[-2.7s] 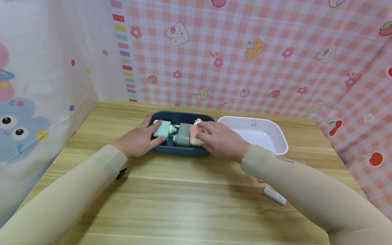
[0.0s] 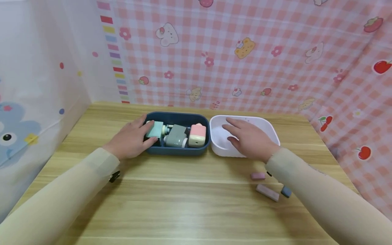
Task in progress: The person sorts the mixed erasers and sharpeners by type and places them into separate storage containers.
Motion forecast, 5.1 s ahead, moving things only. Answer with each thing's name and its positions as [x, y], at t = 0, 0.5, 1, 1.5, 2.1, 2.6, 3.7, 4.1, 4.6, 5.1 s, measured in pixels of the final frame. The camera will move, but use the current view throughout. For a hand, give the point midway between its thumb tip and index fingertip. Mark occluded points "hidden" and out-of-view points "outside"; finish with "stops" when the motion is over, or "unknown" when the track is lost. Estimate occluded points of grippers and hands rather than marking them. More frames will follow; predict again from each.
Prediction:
left hand: [157, 129] [170, 134] [182, 141] [194, 144] [214, 151] [217, 156] unknown
right hand: [223, 133] [236, 134] [245, 135] [253, 139] [259, 147] [272, 161] [278, 177] [279, 178] [279, 177] [279, 175]

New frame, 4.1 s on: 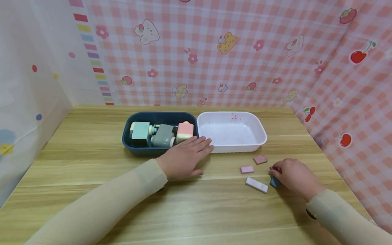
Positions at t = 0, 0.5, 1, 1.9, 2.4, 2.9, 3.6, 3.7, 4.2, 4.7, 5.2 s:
dark pink eraser: [273, 168] [272, 168] [272, 167] [271, 151] [265, 144] [255, 139] [238, 131] [236, 130] [228, 127] [225, 126] [221, 127]
right hand: [267, 171] [266, 170] [267, 168] [267, 153] [261, 146] [251, 141] [235, 133] [233, 132] [226, 130] [222, 129] [219, 130]

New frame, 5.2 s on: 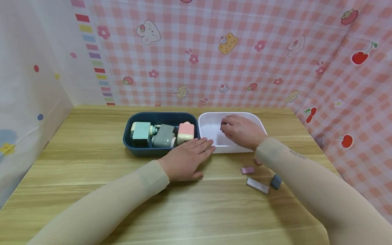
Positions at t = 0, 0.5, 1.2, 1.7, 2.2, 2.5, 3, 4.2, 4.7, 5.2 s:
dark pink eraser: [222, 127] [219, 127] [217, 129] [220, 137] stops
right hand: [220, 131] [216, 132] [215, 131] [217, 131] [226, 130] [237, 132] [253, 141] [254, 163] stops

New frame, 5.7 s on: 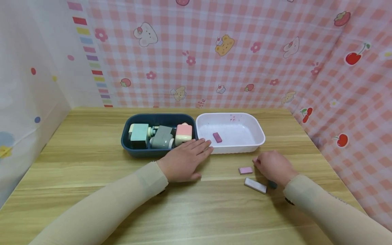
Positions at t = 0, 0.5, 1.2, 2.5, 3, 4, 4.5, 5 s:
salmon pink eraser: [255, 161] [255, 159] [251, 147] [240, 132] [235, 130] [231, 130] stops
right hand: [253, 163] [252, 160] [248, 153] [237, 138] [233, 136] [229, 134] stops

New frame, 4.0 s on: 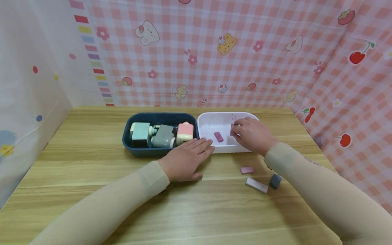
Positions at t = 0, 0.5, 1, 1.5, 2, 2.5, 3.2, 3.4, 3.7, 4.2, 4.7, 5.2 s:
salmon pink eraser: [233, 129] [232, 130] [231, 131] [230, 132] [231, 140] stops
right hand: [230, 134] [230, 134] [229, 135] [228, 135] [230, 135] [232, 140] [243, 168] stops

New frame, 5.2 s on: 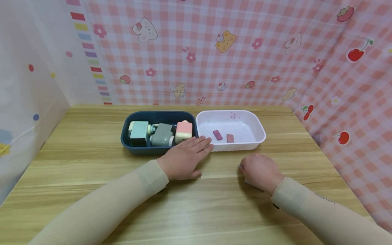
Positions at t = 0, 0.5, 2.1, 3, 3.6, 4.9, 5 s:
light pink eraser: [241, 167] [240, 161] [237, 137] [237, 134] [235, 134] stops
right hand: [241, 168] [239, 164] [233, 146] [233, 143] [231, 141] stops

